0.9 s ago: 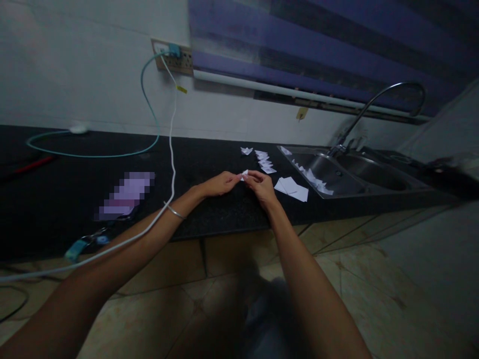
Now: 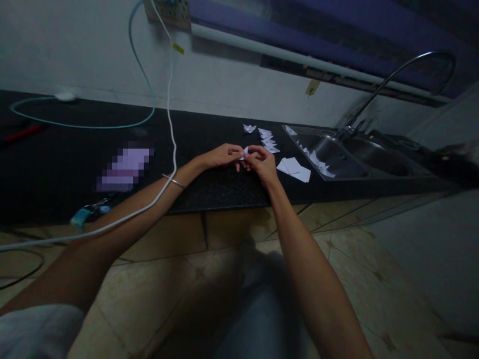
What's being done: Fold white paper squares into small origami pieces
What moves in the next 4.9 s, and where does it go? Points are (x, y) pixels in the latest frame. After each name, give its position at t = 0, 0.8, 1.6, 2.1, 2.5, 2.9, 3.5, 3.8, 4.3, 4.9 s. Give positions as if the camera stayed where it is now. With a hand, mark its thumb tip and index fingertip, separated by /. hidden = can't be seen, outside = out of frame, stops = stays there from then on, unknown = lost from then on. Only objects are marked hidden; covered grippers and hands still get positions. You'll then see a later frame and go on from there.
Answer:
left hand: (249, 156)/(247, 163) (249, 153)/(244, 156) (247, 152)/(246, 159) (248, 155)/(246, 166) (248, 162)/(243, 172) (248, 162)/(242, 169) (248, 154)/(240, 166) (248, 154)/(240, 165) (246, 151)/(241, 158) (244, 145)/(240, 151)
right hand: (242, 154)/(247, 152) (241, 156)/(243, 153) (242, 157)/(244, 151) (246, 155)/(244, 156) (246, 154)/(244, 152) (244, 155)/(245, 156) (245, 152)/(245, 155) (245, 152)/(245, 157) (246, 152)/(246, 153) (250, 147)/(250, 149)

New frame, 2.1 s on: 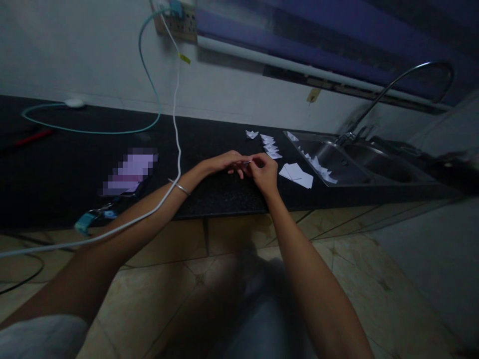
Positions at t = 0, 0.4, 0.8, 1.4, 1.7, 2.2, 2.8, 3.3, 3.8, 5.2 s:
folded white origami piece: (247, 163) (244, 161) (247, 162) (247, 161) (248, 163) (247, 161) (249, 155) (247, 157) (249, 160) (247, 152)
left hand: (251, 161)/(249, 171) (252, 168)/(246, 177) (251, 167)/(245, 175) (251, 160)/(243, 171) (251, 159)/(243, 170) (249, 157)/(244, 163) (247, 150)/(243, 157) (252, 163)/(245, 171) (256, 164)/(244, 173) (246, 144)/(243, 147)

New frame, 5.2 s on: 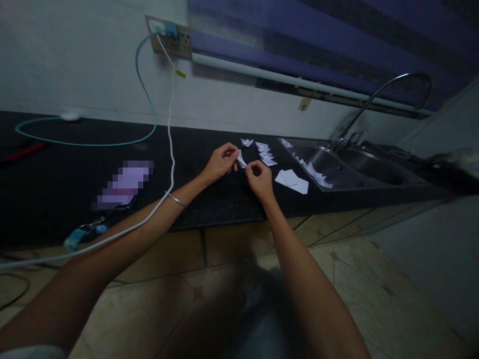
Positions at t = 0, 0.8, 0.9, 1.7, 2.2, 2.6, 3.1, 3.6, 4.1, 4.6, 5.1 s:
folded white origami piece: (242, 161) (241, 165) (242, 165) (246, 166) (245, 166) (246, 166) (246, 168) (245, 168) (251, 165) (248, 167) (247, 169)
left hand: (241, 153)/(238, 156) (244, 160)/(240, 161) (244, 160)/(240, 161) (245, 162)/(242, 175) (245, 164)/(240, 177) (245, 164)/(240, 175) (245, 167)/(240, 179) (246, 165)/(244, 177) (245, 166)/(242, 172) (246, 168)/(240, 173) (247, 170)/(241, 175)

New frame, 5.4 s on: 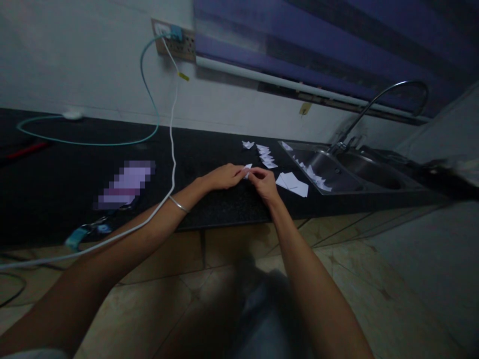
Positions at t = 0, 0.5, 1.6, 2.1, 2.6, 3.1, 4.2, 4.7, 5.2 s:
folded white origami piece: (248, 171) (246, 171) (250, 172) (245, 169) (242, 172) (243, 170) (246, 151) (245, 147) (246, 146)
left hand: (248, 172)/(245, 179) (249, 170)/(248, 180) (252, 178)/(239, 188) (248, 169)/(241, 176) (245, 157)/(238, 183) (247, 158)/(242, 183) (241, 156)/(243, 174) (242, 158)/(241, 177) (242, 158)/(240, 177)
right hand: (245, 173)/(244, 173) (248, 170)/(246, 172) (253, 165)/(253, 175) (248, 169)/(252, 170) (244, 174)/(245, 172) (246, 174)/(246, 173) (252, 154)/(252, 156) (250, 150)/(250, 152) (253, 149)/(252, 151)

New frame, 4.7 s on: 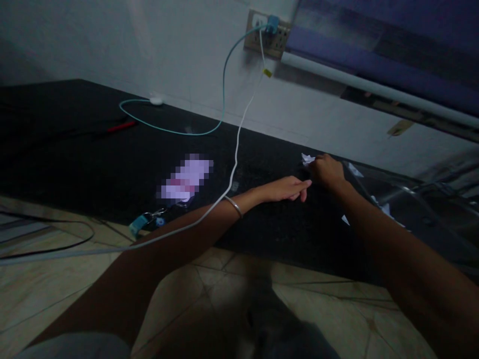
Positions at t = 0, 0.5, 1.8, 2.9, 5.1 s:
white paper sheet: (345, 219) (345, 219) hidden (301, 185) (297, 188)
left hand: (313, 180)/(303, 202) (312, 179)/(303, 202) (313, 182)/(303, 204) (315, 165)/(310, 189) (310, 178)/(304, 182)

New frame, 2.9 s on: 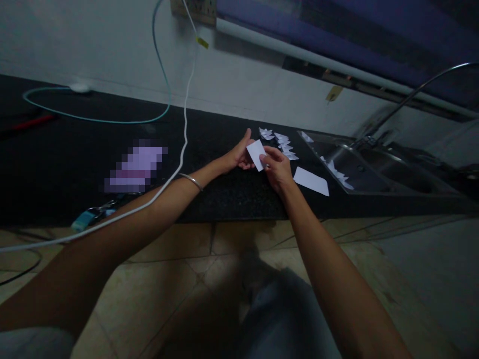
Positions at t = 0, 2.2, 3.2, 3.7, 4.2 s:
white paper sheet: (257, 155) (262, 161) (265, 151) (270, 152) (272, 152)
left hand: (261, 132)/(263, 155) (262, 146)/(259, 151) (265, 148)/(263, 158) (264, 146)/(260, 162) (267, 150)/(256, 164)

